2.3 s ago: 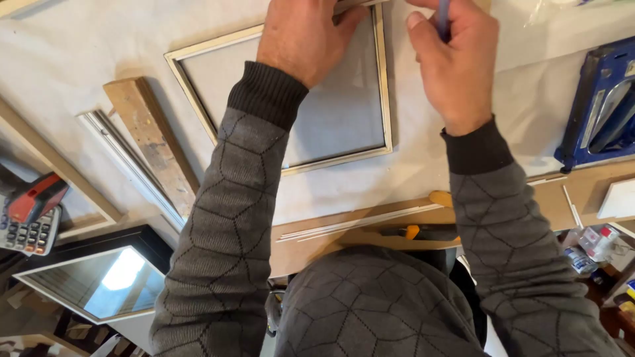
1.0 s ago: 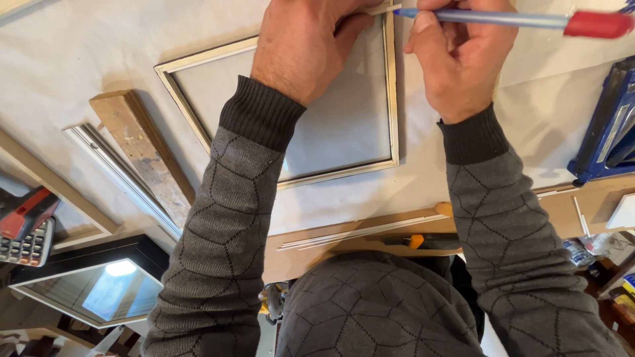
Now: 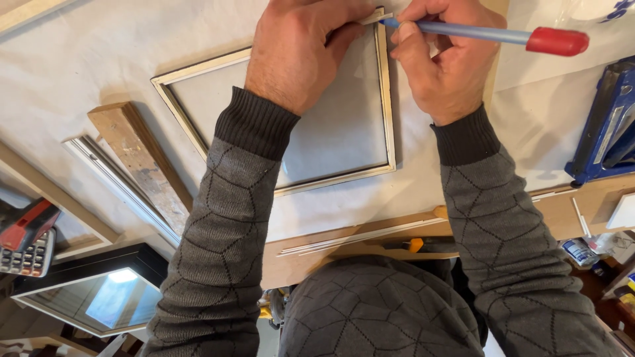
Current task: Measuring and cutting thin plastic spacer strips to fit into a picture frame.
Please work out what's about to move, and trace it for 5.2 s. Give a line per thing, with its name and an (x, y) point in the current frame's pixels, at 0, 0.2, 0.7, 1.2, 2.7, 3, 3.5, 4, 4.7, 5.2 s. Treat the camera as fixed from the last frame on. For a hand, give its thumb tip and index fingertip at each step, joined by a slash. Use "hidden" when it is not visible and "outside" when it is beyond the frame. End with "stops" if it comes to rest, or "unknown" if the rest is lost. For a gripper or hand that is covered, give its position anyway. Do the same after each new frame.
blue pen with red cap: (486, 33) (486, 30) (489, 26) (484, 31) (452, 68) (453, 68) (457, 61) (443, 57) (582, 140) (544, 198)
thin white spacer strip: (369, 19) (370, 16) (371, 16) (367, 14) (362, 17) (361, 16) (362, 17) (365, 18) (273, 237) (302, 320)
left hand: (360, 27)/(363, 6) (360, 26)/(363, 5) (360, 25)/(360, 5) (358, 25)/(361, 3) (353, 27)/(355, 4) (352, 28)/(354, 4) (346, 26)/(351, 3) (354, 26)/(354, 6) (345, 221)/(333, 215) (346, 296)/(339, 294)
right hand: (411, 20)/(410, 27) (410, 18)/(408, 23) (408, 15)/(406, 23) (408, 19)/(409, 21) (393, 31)/(412, 28) (392, 29)/(410, 26) (411, 16)/(417, 5) (389, 7)/outside (495, 157)/(509, 147) (554, 233)/(569, 232)

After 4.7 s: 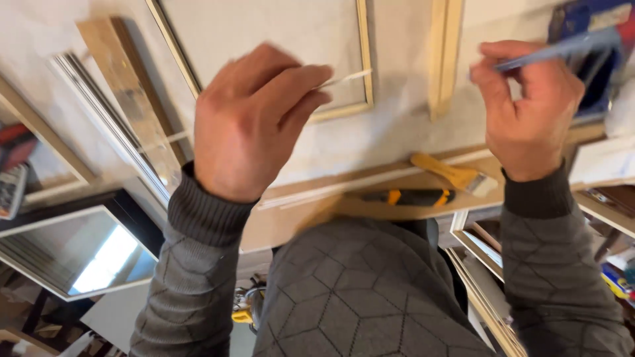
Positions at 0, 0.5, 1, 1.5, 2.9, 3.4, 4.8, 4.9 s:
blue pen with red cap: (561, 50) (522, 163) (572, 163) (579, 170) (579, 170) hidden hidden hidden
thin white spacer strip: (256, 109) (280, 263) (294, 283) (284, 290) (307, 266) (306, 258) stops
black and orange utility knife: (412, 197) (412, 197) (412, 197) (412, 197) (326, 254) (327, 244) (324, 237) (323, 237)
left hand: (332, 99)/(321, 86) (328, 240)/(321, 236) (329, 254)/(320, 251) (309, 261)/(299, 260) (299, 250)/(292, 250) (298, 243)/(288, 237) (298, 247)/(291, 240) (298, 248)/(291, 241)
right hand: (480, 63)/(494, 51) (532, 193)/(546, 191) (559, 194)/(575, 198) (433, 234)/(440, 213) (328, 287)/(314, 274) (322, 276)/(316, 263) (316, 267)/(323, 259) (315, 268)/(323, 260)

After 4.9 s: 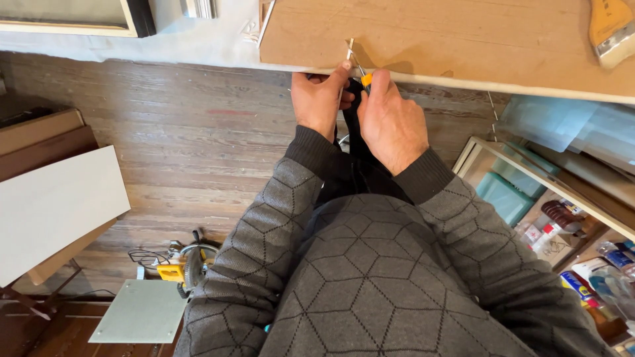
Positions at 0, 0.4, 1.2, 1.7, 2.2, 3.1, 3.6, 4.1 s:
thin white spacer strip: (340, 99) (340, 102) (344, 114) (345, 100) (351, 60) (351, 56) stops

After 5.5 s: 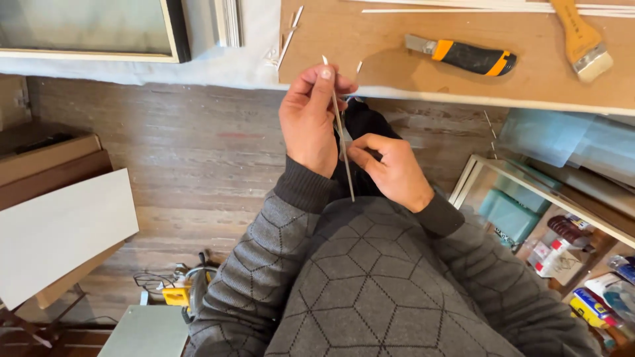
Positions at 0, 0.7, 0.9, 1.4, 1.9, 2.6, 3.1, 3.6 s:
thin white spacer strip: (338, 129) (389, 3) outside outside outside outside outside outside
left hand: (325, 73)/(335, 71) outside outside outside outside outside outside outside
right hand: (351, 153)/(352, 151) (415, 65)/(409, 51) (433, 38)/(430, 34) outside outside outside outside outside

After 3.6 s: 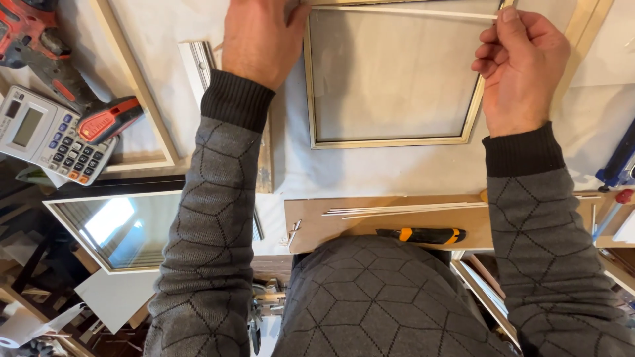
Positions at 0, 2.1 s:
thin white spacer strip: (407, 12) outside
right hand: (509, 9)/(498, 25) (509, 16)/(521, 41)

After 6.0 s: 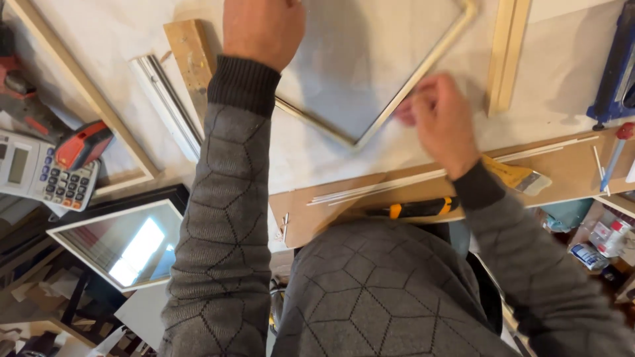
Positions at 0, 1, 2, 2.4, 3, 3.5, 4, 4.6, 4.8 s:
light wooden picture frame with glass: (357, 45) (344, 113) stops
paintbrush with yellow handle: (516, 176) (516, 176) (516, 176) (502, 163) (542, 188) stops
thin white spacer strip: hidden hidden hidden (384, 186) (387, 185) (373, 178) (390, 178) (381, 133) (377, 138)
right hand: (415, 97)/(414, 88) (430, 181)/(440, 172) (450, 210)/(456, 201) (491, 185)/(503, 174) (451, 167)/(457, 165) (451, 160)/(455, 162) (442, 164)/(445, 162) (446, 134)/(446, 129) (444, 132)/(443, 125)

